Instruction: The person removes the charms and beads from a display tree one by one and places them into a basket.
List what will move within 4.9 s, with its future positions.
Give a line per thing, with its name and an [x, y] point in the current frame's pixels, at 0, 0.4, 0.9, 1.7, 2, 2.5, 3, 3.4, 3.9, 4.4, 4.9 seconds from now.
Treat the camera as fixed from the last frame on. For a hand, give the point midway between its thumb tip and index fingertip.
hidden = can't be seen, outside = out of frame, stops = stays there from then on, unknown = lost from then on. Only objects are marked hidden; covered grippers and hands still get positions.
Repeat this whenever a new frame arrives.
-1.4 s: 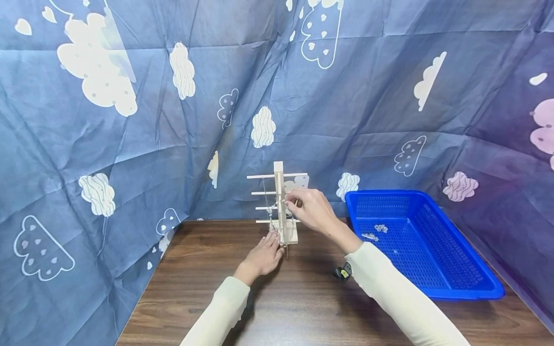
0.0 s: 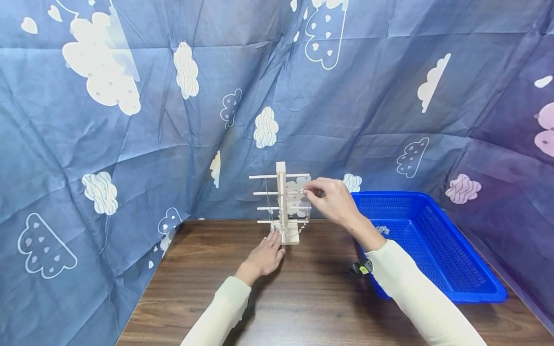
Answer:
white beaded bracelet: [296, 211] [299, 211] [297, 216] [315, 206] [326, 199] [348, 186] [372, 180] [385, 182] [397, 196] [400, 213] [396, 224]
right hand: [313, 191] [317, 190] [314, 192] [333, 182] [345, 177] [371, 162] [396, 154] [410, 157] [421, 174] [423, 194] [416, 207]

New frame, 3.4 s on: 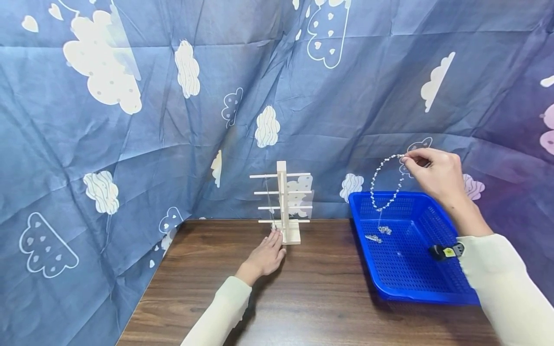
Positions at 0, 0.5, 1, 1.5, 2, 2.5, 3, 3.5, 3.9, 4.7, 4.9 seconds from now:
white beaded bracelet: [388, 183] [400, 196] [402, 214] [398, 225] [402, 228] [400, 235] stops
right hand: [413, 157] [424, 174] [425, 194] [419, 207] [422, 214] [421, 222] [421, 223] [415, 220] [395, 209] [344, 199] [333, 204]

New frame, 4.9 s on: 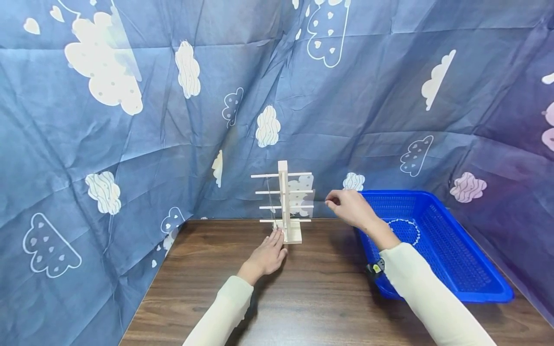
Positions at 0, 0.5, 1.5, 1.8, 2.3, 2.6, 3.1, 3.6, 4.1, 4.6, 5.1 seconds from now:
right hand: [334, 203] [314, 210] [305, 235] [304, 242] stops

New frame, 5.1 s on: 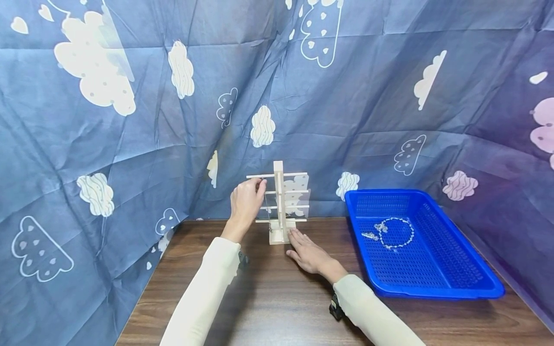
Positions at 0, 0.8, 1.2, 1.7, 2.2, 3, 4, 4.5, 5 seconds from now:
thin silver chain necklace with pendant: [267, 200] [265, 200] [262, 201] [257, 202] [250, 202] [247, 203] [247, 209] [247, 209] [252, 212]
left hand: [273, 181] [269, 181] [265, 179] [258, 178] [252, 177] [248, 180] [246, 181] [247, 180] [253, 180]

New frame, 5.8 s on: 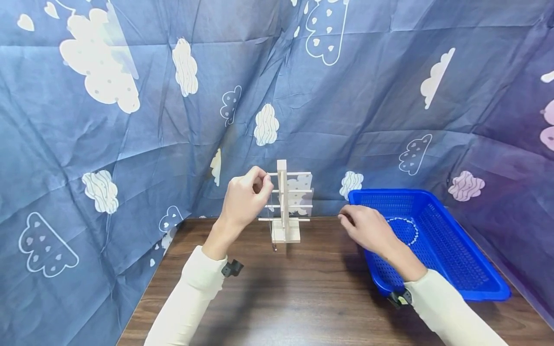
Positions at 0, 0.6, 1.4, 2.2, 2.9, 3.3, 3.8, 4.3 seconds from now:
thin silver chain necklace with pendant: [272, 215] [293, 210] [320, 198] [338, 189] [361, 188] [377, 195] [397, 201] [408, 220]
left hand: [275, 181] [299, 177] [330, 167] [351, 155] [376, 153] [393, 160] [416, 171] [431, 189]
right hand: [348, 216] [382, 218] [430, 225] [460, 244] stops

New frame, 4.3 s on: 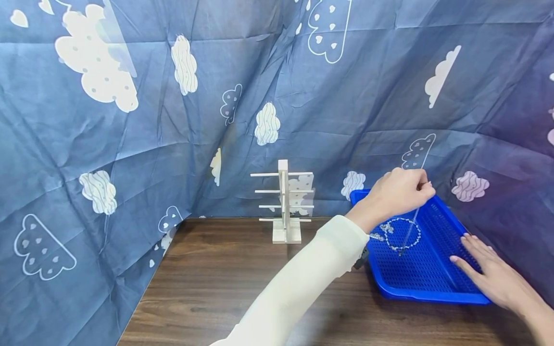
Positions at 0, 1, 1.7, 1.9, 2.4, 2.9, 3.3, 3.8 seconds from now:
thin silver chain necklace with pendant: [413, 222] [402, 255] [398, 263] [397, 266] stops
left hand: [436, 190] [424, 231] [418, 246] [414, 246] [412, 245] [407, 238] [395, 234] [378, 227]

